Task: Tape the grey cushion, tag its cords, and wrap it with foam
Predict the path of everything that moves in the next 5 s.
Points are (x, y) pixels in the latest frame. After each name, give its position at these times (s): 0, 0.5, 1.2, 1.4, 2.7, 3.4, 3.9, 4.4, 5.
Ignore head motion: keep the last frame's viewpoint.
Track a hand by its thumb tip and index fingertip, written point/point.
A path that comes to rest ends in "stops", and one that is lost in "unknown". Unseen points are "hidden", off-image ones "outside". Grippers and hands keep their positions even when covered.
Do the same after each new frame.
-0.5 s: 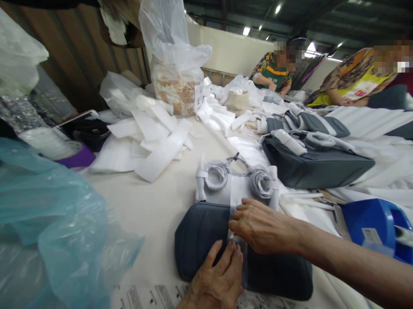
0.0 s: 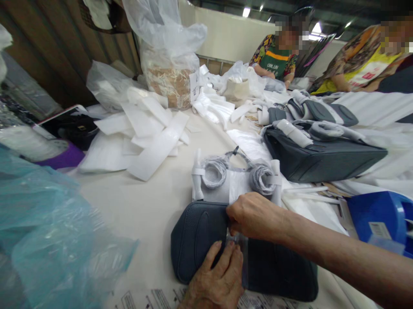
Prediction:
grey cushion-like bag with wrapped cords: (237, 236) (237, 236) (237, 236) (237, 236) (237, 236) (237, 236) (243, 236) (230, 228) (254, 263)
left hand: (245, 278)/(243, 260) (248, 285)/(245, 260) (246, 289)/(244, 265) (246, 289)/(245, 265) (242, 285)/(238, 266) (230, 294)/(233, 290) (195, 239)/(189, 227) (202, 286)/(218, 265) (234, 266)/(239, 266)
right hand: (232, 228)/(237, 222) (240, 213)/(240, 215) (233, 241)/(229, 246) (235, 246)/(233, 251) (254, 268)/(229, 248) (258, 258)/(231, 240) (269, 234)/(257, 220) (217, 219)/(225, 238) (258, 224)/(268, 249)

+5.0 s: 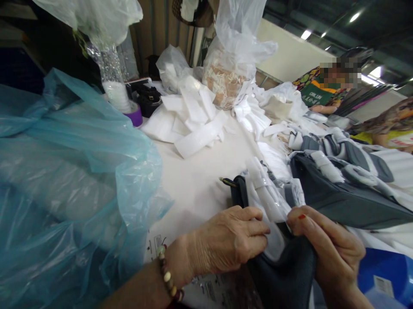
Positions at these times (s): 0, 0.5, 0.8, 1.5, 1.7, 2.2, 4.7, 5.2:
grey cushion-like bag with wrapped cords: (279, 249) (278, 254) (273, 249) (269, 246) (269, 246) (274, 244) hidden hidden
left hand: (260, 245)/(261, 248) (262, 271)/(268, 268) (261, 246)/(264, 251) (254, 241)/(257, 236) (249, 241)/(255, 237) (246, 230)/(250, 236) unknown
right hand: (299, 218)/(299, 240) (296, 229)/(301, 253) (285, 230)/(292, 240) (292, 246)/(279, 215) (290, 247)/(278, 216) (280, 255)/(270, 227) unknown

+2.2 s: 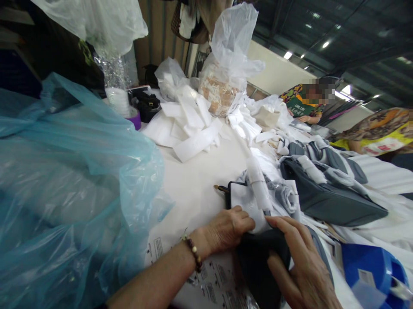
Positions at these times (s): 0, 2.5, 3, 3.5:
grey cushion-like bag with wrapped cords: (271, 240) hidden hidden (312, 238)

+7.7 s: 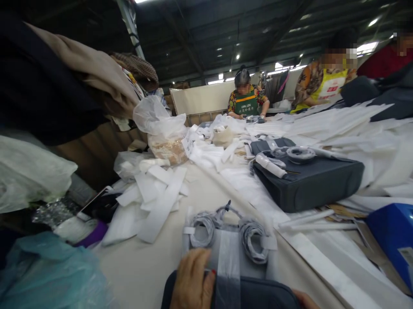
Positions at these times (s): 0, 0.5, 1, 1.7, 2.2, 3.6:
grey cushion-like bag with wrapped cords: (229, 275) (232, 278) (233, 279) (220, 284) (223, 286) (236, 280)
left hand: (206, 269)/(206, 250) (194, 243)/(185, 229) (192, 232)/(190, 227) (200, 234)/(199, 235) (194, 248)/(195, 251) (263, 227)/(244, 213)

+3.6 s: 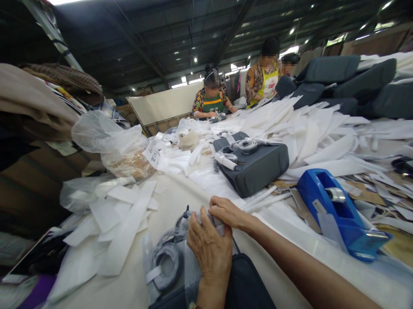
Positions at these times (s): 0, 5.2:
grey cushion-like bag with wrapped cords: (197, 279) (204, 254)
left hand: (220, 221)/(203, 213) (197, 228)/(201, 235)
right hand: (209, 210)/(211, 213) (277, 182)/(278, 183)

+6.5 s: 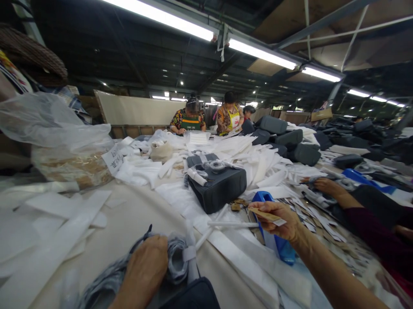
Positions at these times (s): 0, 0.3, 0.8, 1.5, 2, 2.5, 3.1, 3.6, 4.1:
grey cushion-like bag with wrapped cords: (165, 283) (165, 283) (165, 283) (165, 283) (165, 283) (156, 302) (155, 302) (148, 308) (148, 308)
brown paper tag with string: (268, 217) (250, 238) (226, 269) (194, 305) (195, 270) (186, 250) (178, 233) (169, 228) (163, 226)
left hand: (160, 243)/(167, 250) (220, 246)/(220, 230) (161, 260)/(161, 270) (151, 270)/(152, 283) (157, 251)/(157, 252) (158, 237)/(157, 232) (160, 236)/(161, 236) (156, 242)/(156, 246) (141, 243)/(149, 238)
right hand: (259, 210)/(252, 207) (239, 226)/(230, 222) (215, 255)/(206, 252) (162, 266)/(165, 274) (167, 227)/(171, 236) unknown

